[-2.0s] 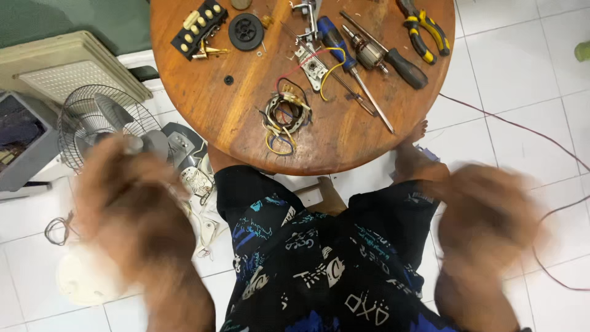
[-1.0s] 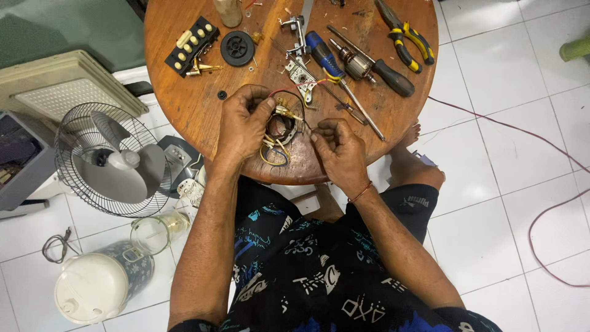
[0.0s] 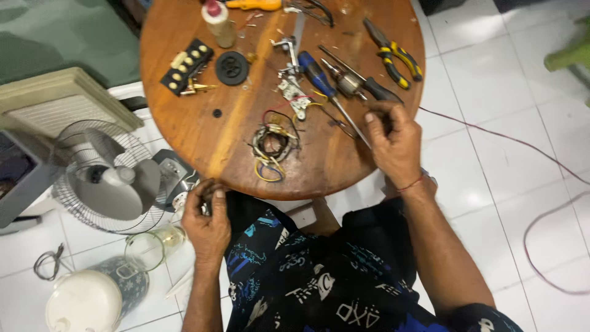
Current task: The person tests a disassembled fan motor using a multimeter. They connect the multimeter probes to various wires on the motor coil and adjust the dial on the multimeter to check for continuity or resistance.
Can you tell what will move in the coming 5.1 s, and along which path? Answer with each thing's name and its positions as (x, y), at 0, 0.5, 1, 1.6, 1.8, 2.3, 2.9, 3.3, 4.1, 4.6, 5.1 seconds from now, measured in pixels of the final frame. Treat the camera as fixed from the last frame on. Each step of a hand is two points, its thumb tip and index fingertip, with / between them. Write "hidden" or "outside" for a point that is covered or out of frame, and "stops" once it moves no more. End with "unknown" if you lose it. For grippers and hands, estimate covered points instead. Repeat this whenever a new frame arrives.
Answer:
black analog multimeter: hidden hidden outside outside outside outside outside outside outside (271, 41) (271, 41)
red test probe with lead: hidden hidden hidden hidden hidden hidden hidden outside (333, 233) (342, 240) (306, 194)
black test probe with lead: hidden hidden hidden hidden hidden hidden hidden hidden (316, 251) (344, 216) (331, 182)
left hand: (218, 190)/(212, 180) (217, 182)/(210, 172) outside outside outside outside outside outside (281, 66)/(273, 32) (312, 271)/(329, 239) (313, 205)/(325, 208)
right hand: (369, 115)/(371, 105) (405, 134)/(404, 127) (431, 168)/(432, 162) (430, 190)/(435, 183) (433, 187)/(437, 179) (392, 166)/(388, 159) outside (140, 4)/(131, 2) (327, 241)/(315, 245) (433, 166)/(419, 164) (388, 194)/(365, 189)

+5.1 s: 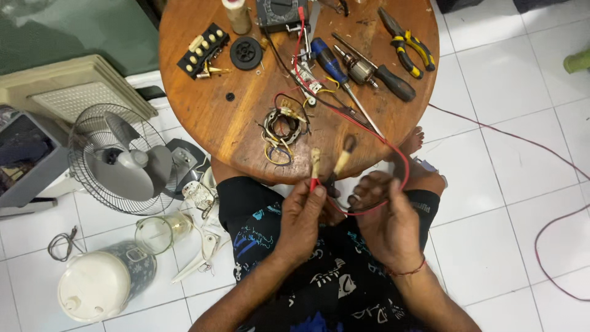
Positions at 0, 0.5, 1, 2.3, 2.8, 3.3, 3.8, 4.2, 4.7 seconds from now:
red test probe with lead: (314, 177) (328, 209) (307, 208) (312, 203) (315, 208) (315, 219) (290, 223) (267, 214) (261, 175)
black test probe with lead: (339, 166) (347, 203) (341, 211) (335, 205) (333, 207) (327, 207) (303, 201) (285, 190) (288, 149)
left hand: (321, 188)/(332, 192) (333, 216)/(333, 207) (312, 211)/(316, 202) (313, 209)/(309, 199) (326, 209)/(323, 206) (316, 204)/(321, 203) (290, 192)/(293, 194) (264, 182)/(271, 183) (245, 140)/(255, 146)
right hand: (395, 180)/(373, 174) (352, 203)/(358, 192) (359, 213)/(360, 211) (345, 212)/(331, 190) (342, 219)/(327, 197) (329, 222)/(323, 190) (309, 36)/(307, 20) (274, 23)/(273, 12) (331, 167)/(332, 155)

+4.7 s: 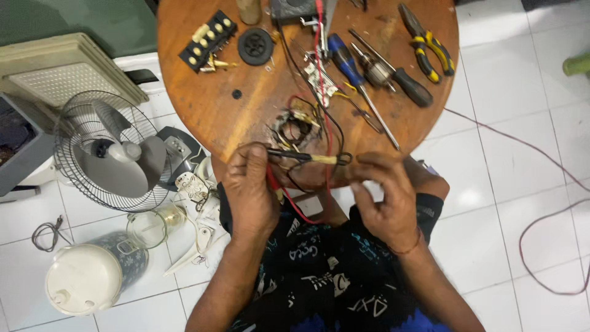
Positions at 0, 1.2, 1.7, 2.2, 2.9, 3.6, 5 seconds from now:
red test probe with lead: (275, 184) (279, 184) (285, 178) (297, 185) (294, 193) (294, 196) (276, 202)
black test probe with lead: (304, 157) (301, 146) (315, 148) (319, 156) (327, 169) (311, 163) (307, 179)
left hand: (259, 146)/(268, 151) (246, 146)/(254, 147) (257, 144)/(268, 149) (269, 142)/(284, 150) (276, 158)/(283, 163) (266, 150)/(274, 156) (254, 159)/(269, 169)
right hand: (350, 179)/(353, 166) (369, 231)/(366, 230) (319, 214)/(316, 205) (321, 219)/(323, 213) (357, 203)/(352, 195) (325, 229)/(314, 215) (361, 194)/(364, 181)

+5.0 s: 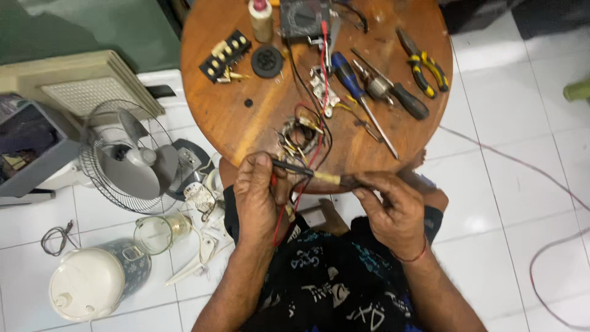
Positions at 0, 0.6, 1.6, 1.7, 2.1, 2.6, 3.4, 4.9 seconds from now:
black analog multimeter: (305, 16) (305, 16) (305, 16) (305, 16) outside outside (411, 127) (351, 137)
red test probe with lead: (278, 194) (279, 209) (275, 218) (274, 221) (260, 214) (253, 219) (274, 209) (314, 241)
black test probe with lead: (307, 172) (305, 190) (295, 182) (294, 185) (281, 181) (273, 185) (297, 226) (329, 217)
left hand: (261, 153)/(274, 164) (268, 166)/(271, 173) (257, 165)/(268, 170) (258, 167)/(269, 173) (246, 164)/(257, 172) (238, 169)/(247, 175) (275, 189)/(279, 197) (329, 194)/(332, 198)
right hand: (356, 188)/(359, 176) (336, 218)/(342, 210) (339, 105)/(352, 82) (331, 50)/(346, 20) (288, 13)/outside (283, 32)/outside (436, 160)/(434, 100) (354, 182)/(379, 141)

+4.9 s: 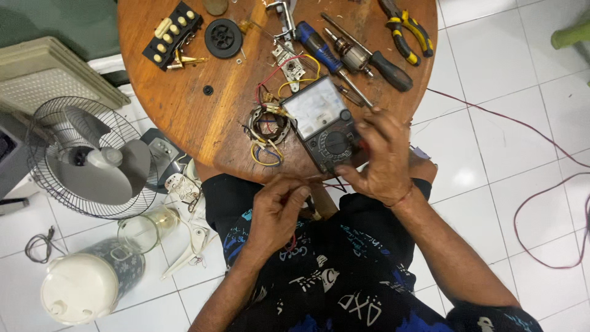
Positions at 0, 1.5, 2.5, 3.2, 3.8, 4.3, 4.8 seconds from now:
black analog multimeter: (324, 124) (322, 122) (334, 133) stops
red test probe with lead: (294, 240) (304, 194) (283, 227) (297, 230) (279, 202) (273, 219) (284, 224)
black test probe with lead: (308, 212) hidden (287, 200) (291, 212) (266, 182) (266, 200) (280, 210)
left hand: (306, 187)/(310, 191) (325, 186)/(324, 185) (237, 175)/(261, 178) (251, 192)/(263, 198) (215, 157)/(235, 157) (226, 164)/(244, 168) (238, 171)/(258, 176)
right hand: (332, 171)/(356, 125) (341, 145)/(334, 145) (326, 220)/(319, 201) (326, 230)/(326, 229) (309, 218)/(302, 219) (307, 219)/(293, 230) (306, 216)/(299, 232)

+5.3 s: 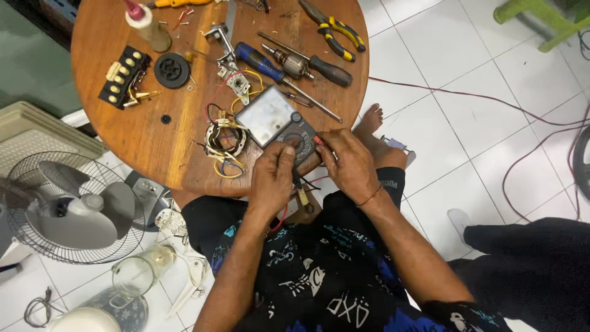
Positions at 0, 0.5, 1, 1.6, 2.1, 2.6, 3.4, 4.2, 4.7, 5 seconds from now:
black analog multimeter: (277, 127) (275, 126) (274, 128) (271, 128) (272, 128) (274, 130) (277, 122) (294, 127) (289, 134) (291, 136)
red test probe with lead: (281, 217) (290, 215) (282, 224) (278, 222) (263, 224) (267, 230) (262, 235) (265, 254) (277, 242) hidden
black test probe with lead: (301, 192) (300, 193) (288, 200) (283, 203) (266, 203) (270, 211) (264, 211) (266, 223) hidden hidden
left hand: (287, 142)/(298, 151) (290, 146)/(299, 155) (280, 158)/(288, 160) (268, 164)/(280, 161) (245, 175)/(259, 173) (251, 174)/(265, 179) (242, 184)/(253, 190) (252, 190)/(271, 196) (289, 175)/(290, 179) (291, 179)/(291, 184)
right hand: (314, 145)/(314, 135) (316, 146)/(317, 139) (314, 144)/(313, 138) (310, 163)/(313, 140) (315, 169)/(334, 136) (311, 170)/(319, 139) (281, 194)/(283, 165) (333, 135)/(311, 132) (324, 147)/(324, 139) (290, 163)/(301, 122)

